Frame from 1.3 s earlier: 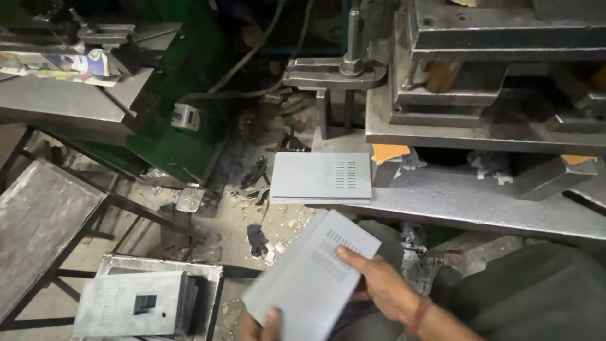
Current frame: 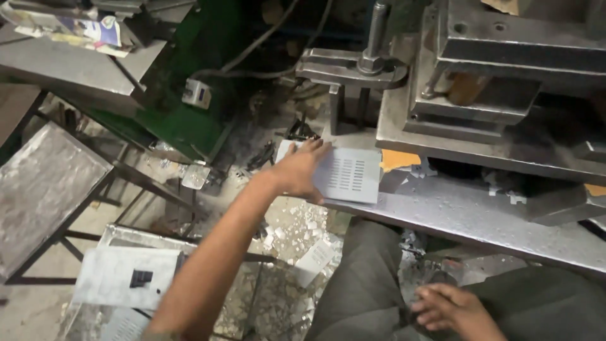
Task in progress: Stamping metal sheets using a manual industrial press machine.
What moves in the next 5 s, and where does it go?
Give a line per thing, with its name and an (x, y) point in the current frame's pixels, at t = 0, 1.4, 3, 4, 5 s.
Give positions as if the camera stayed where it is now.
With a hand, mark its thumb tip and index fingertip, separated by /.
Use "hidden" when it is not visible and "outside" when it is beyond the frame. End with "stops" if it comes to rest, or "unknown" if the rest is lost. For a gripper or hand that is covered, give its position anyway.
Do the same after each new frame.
grey slotted metal sheet: hidden (389, 295) hidden hidden (454, 220)
grey slotted metal sheet: hidden (331, 176) (331, 176) (323, 170) (334, 273)
left hand: (316, 206)/(328, 142) (366, 276)/(361, 266) (338, 268)/(337, 256) (329, 200)/(330, 142) (317, 260)/(314, 245)
right hand: (428, 294)/(419, 293) (426, 326)/(416, 325) (562, 118)/(554, 107) (537, 126)/(519, 119) (471, 261)/(455, 270)

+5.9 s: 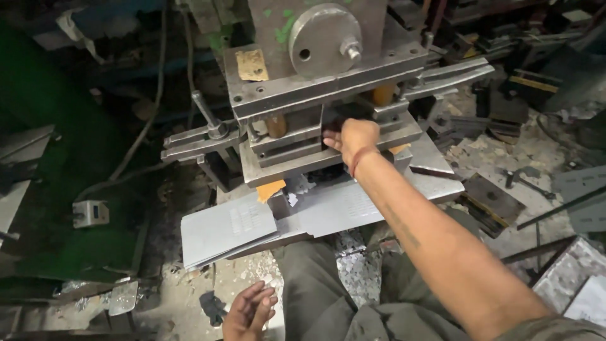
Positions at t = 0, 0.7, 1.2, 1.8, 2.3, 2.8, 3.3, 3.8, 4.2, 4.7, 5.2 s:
grey slotted metal sheet: (228, 228) (228, 228) (225, 228) (220, 276) (335, 196) (331, 154) hidden hidden hidden (328, 136) (339, 210)
grey slotted metal sheet: hidden hidden hidden (221, 225) (221, 225) (221, 225) (221, 225) (221, 225) (219, 227) (189, 248) (265, 292)
left hand: (266, 304)/(262, 288) (255, 277)/(255, 266) (233, 254)/(218, 207) (202, 279)/(190, 268) (261, 239)/(247, 213) (264, 288)/(258, 268) (262, 305)/(256, 288) (243, 266)/(239, 253) (239, 249)/(226, 206) (176, 244)/(162, 235) (251, 287)/(243, 275)
right hand: (348, 130)/(337, 119) (342, 133)/(334, 129) (345, 127)/(333, 123) (363, 227)/(356, 233) (362, 201)/(350, 199) (360, 151)/(351, 155) (340, 125)/(329, 123) (338, 129)/(330, 125) (336, 127)/(325, 127) (349, 135)/(340, 134) (351, 232)/(354, 247)

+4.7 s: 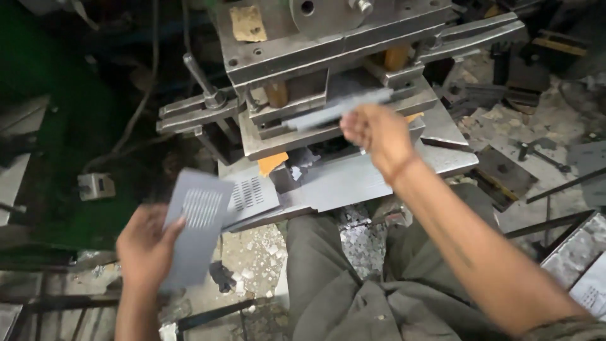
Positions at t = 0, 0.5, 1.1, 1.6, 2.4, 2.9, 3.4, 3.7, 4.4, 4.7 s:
grey slotted metal sheet: (339, 110) (349, 188) (343, 188) (343, 188) (343, 188) (343, 188) hidden hidden hidden hidden
grey slotted metal sheet: (194, 230) (274, 274) (343, 111) hidden hidden (336, 134) (339, 189) stops
grey slotted metal sheet: (242, 196) (242, 196) (242, 196) (242, 196) (242, 196) (227, 204) (221, 209) (249, 237) (338, 93) hidden
left hand: (181, 223)/(167, 214) (259, 266)/(251, 254) (263, 244)/(255, 220) (262, 271)/(258, 254) (241, 220)/(235, 188) (249, 226)/(230, 177) (229, 214)/(214, 184) (233, 221)/(232, 209) (263, 262)/(257, 239) (261, 272)/(256, 253)
right hand: (363, 108)/(353, 107) (361, 211)/(364, 226) (368, 110)/(359, 109) (356, 100)/(348, 94) (351, 100)/(337, 97) (362, 140)/(358, 151) (357, 217)/(359, 222) (292, 265)/(280, 244) (345, 106)/(339, 102) (338, 102)/(328, 100)

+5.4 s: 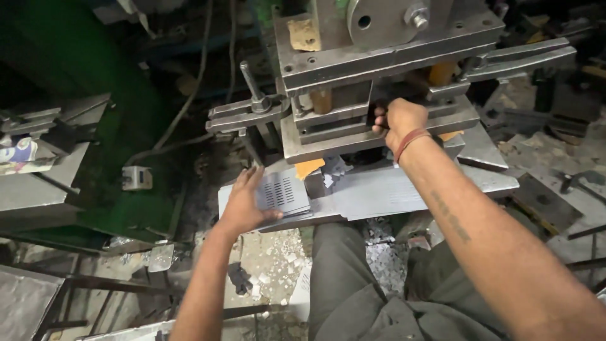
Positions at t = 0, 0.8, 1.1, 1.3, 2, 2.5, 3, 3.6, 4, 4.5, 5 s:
grey slotted metal sheet: hidden (400, 143) (397, 194) (398, 192) (398, 192) (398, 192) (398, 192) (398, 192) hidden hidden hidden
grey slotted metal sheet: (265, 195) (251, 238) (305, 250) (351, 230) hidden hidden hidden (393, 127) (391, 194) stops
grey slotted metal sheet: hidden (285, 195) (285, 195) (285, 195) (285, 195) (285, 195) (272, 198) (251, 210) (318, 230) (408, 142) hidden
left hand: (282, 218)/(262, 170) (229, 231)/(224, 223) (281, 239)/(279, 230) (329, 217)/(327, 206) (302, 240)/(298, 218) (292, 230)/(291, 212) (268, 227)/(262, 181) (233, 211)/(223, 197) (278, 225)/(279, 220) (268, 231)/(266, 208) (288, 261)/(287, 242)
right hand: (395, 108)/(382, 108) (418, 169)/(409, 158) (412, 213)/(409, 228) (379, 246)/(370, 242) (401, 113)/(393, 108) (393, 114)/(382, 111) (393, 112)/(381, 111) (413, 135)/(404, 140) (409, 215)/(407, 231) (429, 153)/(419, 150) (401, 110)/(390, 107)

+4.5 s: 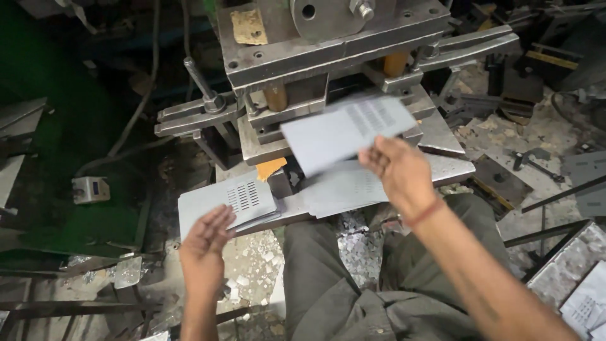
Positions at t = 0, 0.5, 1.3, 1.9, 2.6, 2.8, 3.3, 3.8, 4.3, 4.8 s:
grey slotted metal sheet: (347, 132) hidden hidden (346, 185) (346, 185) (346, 185) (346, 185) (346, 185) hidden hidden
grey slotted metal sheet: (226, 201) (226, 201) (221, 200) (299, 217) hidden hidden hidden (337, 124) (356, 185) (356, 185)
grey slotted metal sheet: hidden hidden hidden (217, 217) (217, 217) (217, 217) (215, 205) (207, 212) (286, 230) (362, 118)
left hand: (226, 235)/(222, 210) (251, 262)/(250, 243) (237, 225)/(212, 181) (276, 213)/(270, 200) (256, 233)/(250, 210) (257, 242)/(251, 221) (236, 223)/(205, 184) (226, 220)/(201, 187) (273, 215)/(264, 196) (264, 213)/(256, 187)
right hand: (381, 138)/(372, 136) (354, 96)/(342, 94) (357, 88)/(344, 95) (349, 226)/(341, 222) (356, 97)/(351, 93) (357, 93)/(345, 91) (351, 95)/(339, 94) (360, 131)/(353, 136) (343, 227)/(336, 227) (403, 121)/(397, 122)

